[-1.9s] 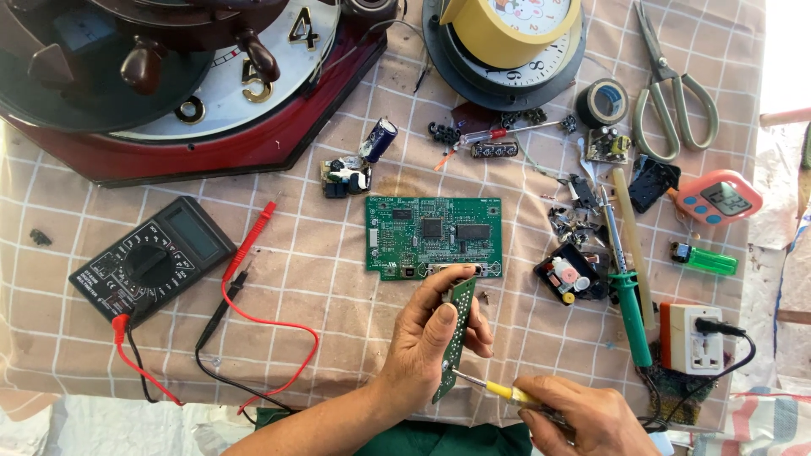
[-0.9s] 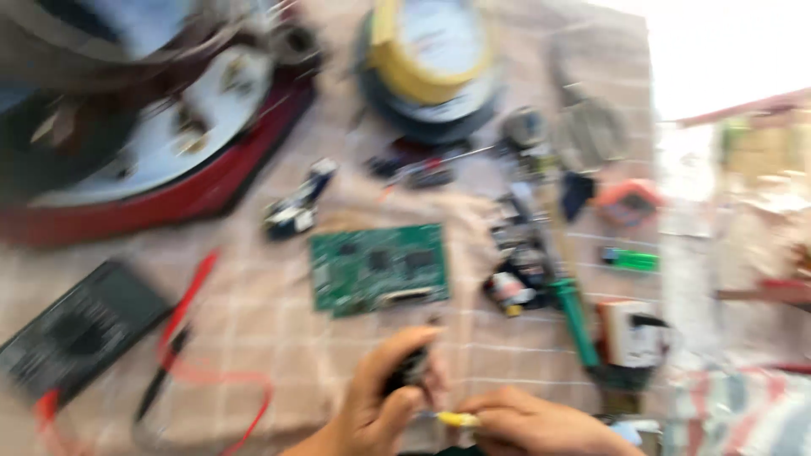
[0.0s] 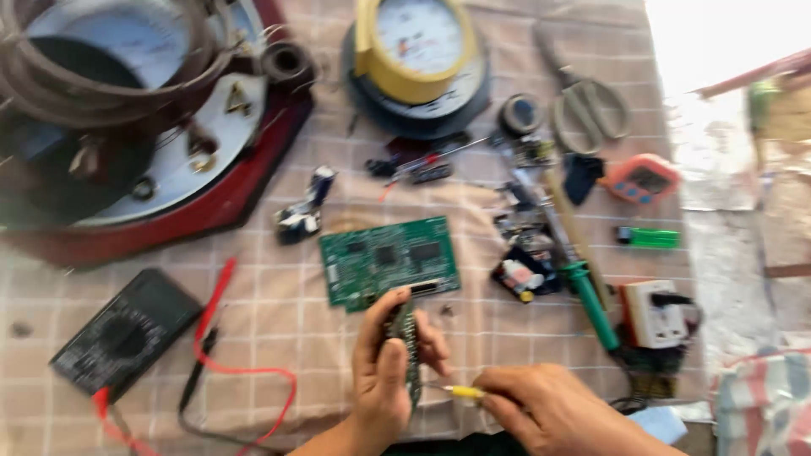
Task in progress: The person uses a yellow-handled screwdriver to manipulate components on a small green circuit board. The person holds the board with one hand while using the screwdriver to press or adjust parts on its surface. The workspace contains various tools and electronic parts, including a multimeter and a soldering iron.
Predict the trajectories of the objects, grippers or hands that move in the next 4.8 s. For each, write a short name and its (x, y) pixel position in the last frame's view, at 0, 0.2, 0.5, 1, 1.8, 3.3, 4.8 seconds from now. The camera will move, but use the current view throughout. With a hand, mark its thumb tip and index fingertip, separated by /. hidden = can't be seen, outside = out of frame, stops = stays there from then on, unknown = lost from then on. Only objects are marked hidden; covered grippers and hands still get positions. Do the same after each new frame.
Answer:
small narrow green circuit board: (408, 348) (403, 350) (402, 354) (401, 348) (415, 377) (411, 356) (399, 355)
yellow-handled screwdriver: (471, 394) (464, 397) (470, 391) (468, 353) (473, 351) (474, 338) (482, 353)
left hand: (399, 343)/(403, 294) (393, 336)/(398, 288) (379, 316)/(394, 280) (366, 350)/(366, 296) (389, 400)/(391, 358) (390, 378)/(393, 334) (394, 372)/(392, 335)
right hand: (488, 405)/(483, 401) (478, 391)/(479, 378) (493, 392)/(486, 384) (450, 373)/(446, 350) (466, 370)/(463, 338) (474, 355)/(475, 311) (465, 360)/(481, 340)

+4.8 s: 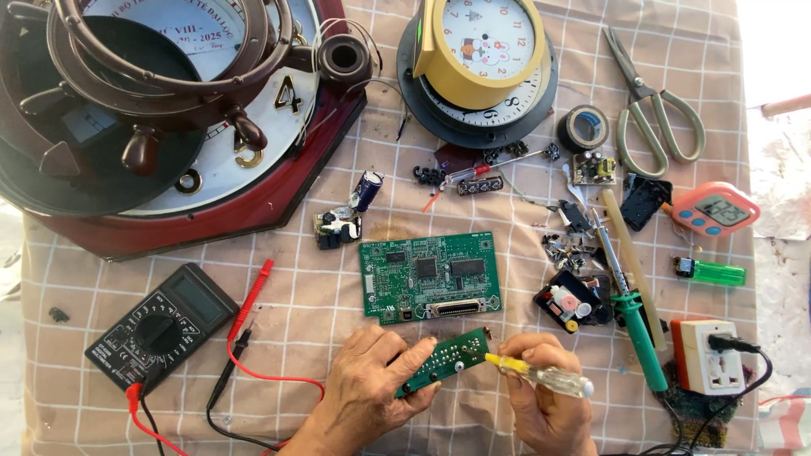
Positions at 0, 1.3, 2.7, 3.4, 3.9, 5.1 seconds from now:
small narrow green circuit board: (440, 362) (456, 365) hidden (480, 361) (472, 354) (462, 358)
yellow-handled screwdriver: (526, 370) (500, 348) (529, 388) (533, 399) (535, 397) (515, 396)
left hand: (433, 378)/(433, 341) (445, 382)/(437, 333) (568, 399)/(548, 380) (579, 420)/(553, 381) (573, 410)/(543, 387) (554, 416)/(527, 395)
right hand: (507, 375)/(526, 357) (488, 363)/(496, 348) (472, 374)/(477, 343) (473, 370)/(481, 340) (471, 373)/(484, 332) (473, 372)/(485, 346)

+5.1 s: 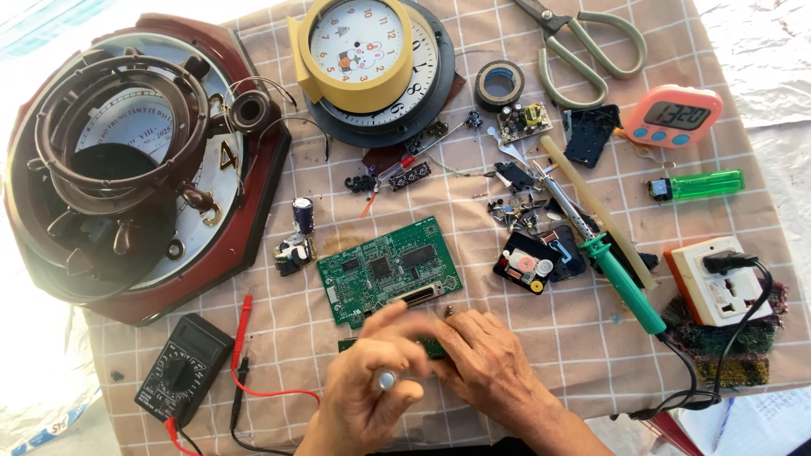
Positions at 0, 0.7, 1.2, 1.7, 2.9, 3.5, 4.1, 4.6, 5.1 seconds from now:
small narrow green circuit board: (412, 346) (416, 346) (415, 345) (412, 350) (419, 352) (436, 362) (392, 358) (419, 346) (405, 339)
yellow-handled screwdriver: (387, 377) (379, 377) (377, 382) (397, 379) (319, 371) (313, 375) (307, 379) (371, 389) (433, 398)
left hand: (423, 390)/(410, 373) (394, 408)/(418, 337) (430, 395)/(411, 365) (434, 406)/(399, 374) (404, 356)/(409, 349) (446, 313)/(445, 309) (341, 368)/(336, 324) (291, 397)/(305, 358) (452, 386)/(436, 346)
right hand: (432, 357)/(430, 331) (433, 360)/(430, 325) (436, 359)/(430, 327) (430, 359)/(429, 327) (430, 365)/(427, 331) (437, 361)/(438, 338) (447, 359)/(442, 320) (494, 309)/(498, 276) unknown

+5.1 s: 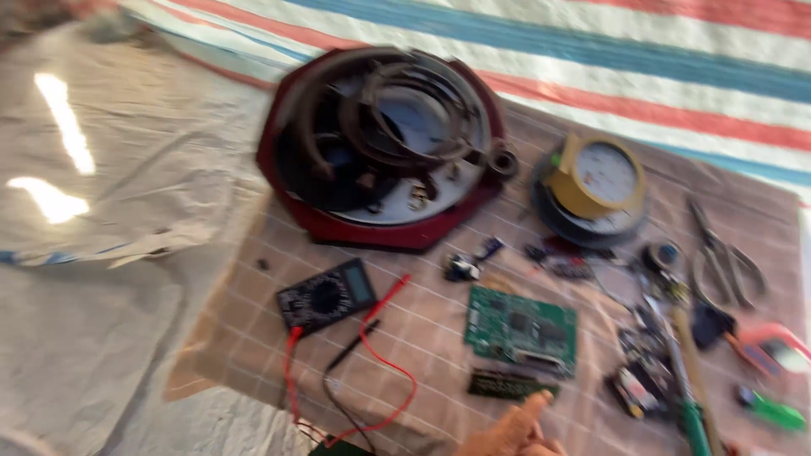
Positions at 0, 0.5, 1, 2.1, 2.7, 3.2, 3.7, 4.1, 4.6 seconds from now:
small narrow green circuit board: (512, 386) (503, 385) (494, 400) (496, 399) (496, 400) (493, 396) (493, 401) (496, 395) (500, 397)
yellow-handled screwdriver: (567, 446) outside (616, 436) (625, 441) (590, 433) (579, 429) (576, 427) (576, 427) (584, 446)
left hand: (536, 448)/(550, 408) (481, 393)/(477, 359) (475, 397)/(479, 384) (473, 399)/(484, 386) (472, 394)/(484, 386) (479, 418)/(485, 386) (473, 424)/(490, 383) (488, 422)/(485, 382) (480, 413)/(493, 378)

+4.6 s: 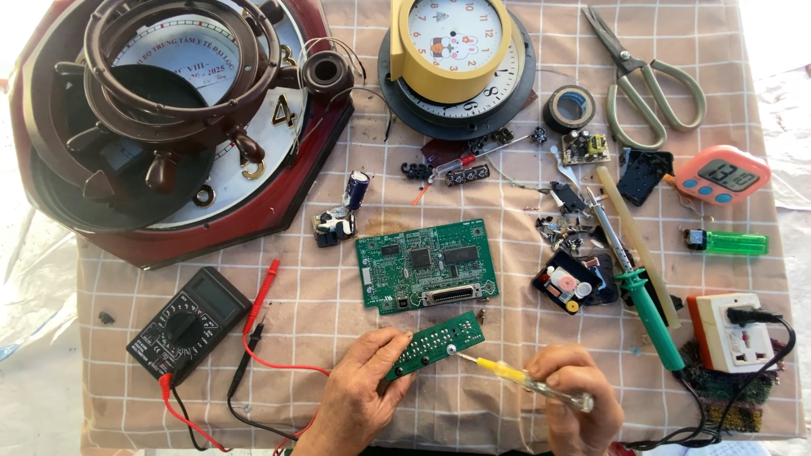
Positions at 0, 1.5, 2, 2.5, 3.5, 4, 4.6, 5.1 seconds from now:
yellow-handled screwdriver: (520, 377) (550, 337) (524, 302) (514, 294) (497, 299) stops
right hand: (550, 393)/(550, 385) (570, 370)/(577, 364) (518, 330)/(515, 319) (496, 323)/(491, 302) (473, 345)/(470, 335) (470, 342)/(467, 331) (474, 345)/(468, 331) (477, 348)/(467, 331)

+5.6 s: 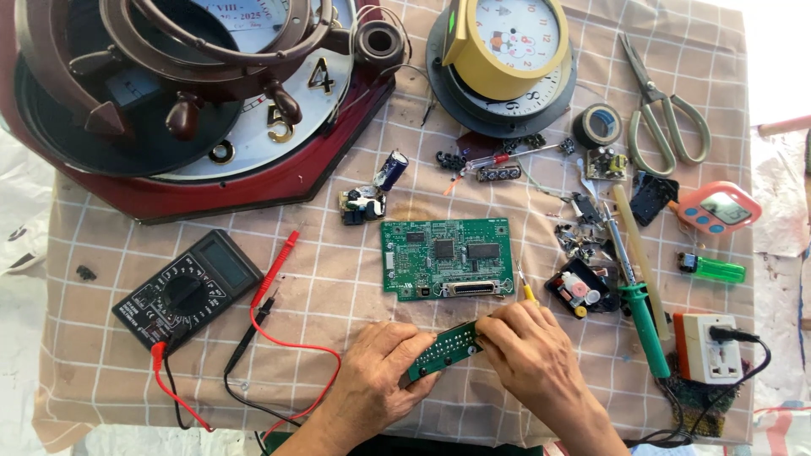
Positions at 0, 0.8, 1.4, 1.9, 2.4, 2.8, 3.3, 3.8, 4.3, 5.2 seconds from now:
small narrow green circuit board: (444, 351) (446, 350) (447, 350) (446, 348) (449, 357) (455, 362) (432, 366) (426, 372) stops
left hand: (432, 371)/(436, 338) (432, 371)/(436, 338) (434, 374)/(436, 338) (436, 371)/(436, 337) (426, 383)/(429, 347) (432, 385)/(438, 351) (435, 381)/(426, 355) stops
right hand: (480, 340)/(479, 327) (480, 338)/(480, 328) (483, 334)/(481, 326) (478, 336)/(479, 324) (521, 317)/(519, 306) (501, 322)/(504, 314) (453, 370)/(452, 358) (445, 364)/(441, 353) (447, 361)/(441, 346) (445, 360)/(438, 346)

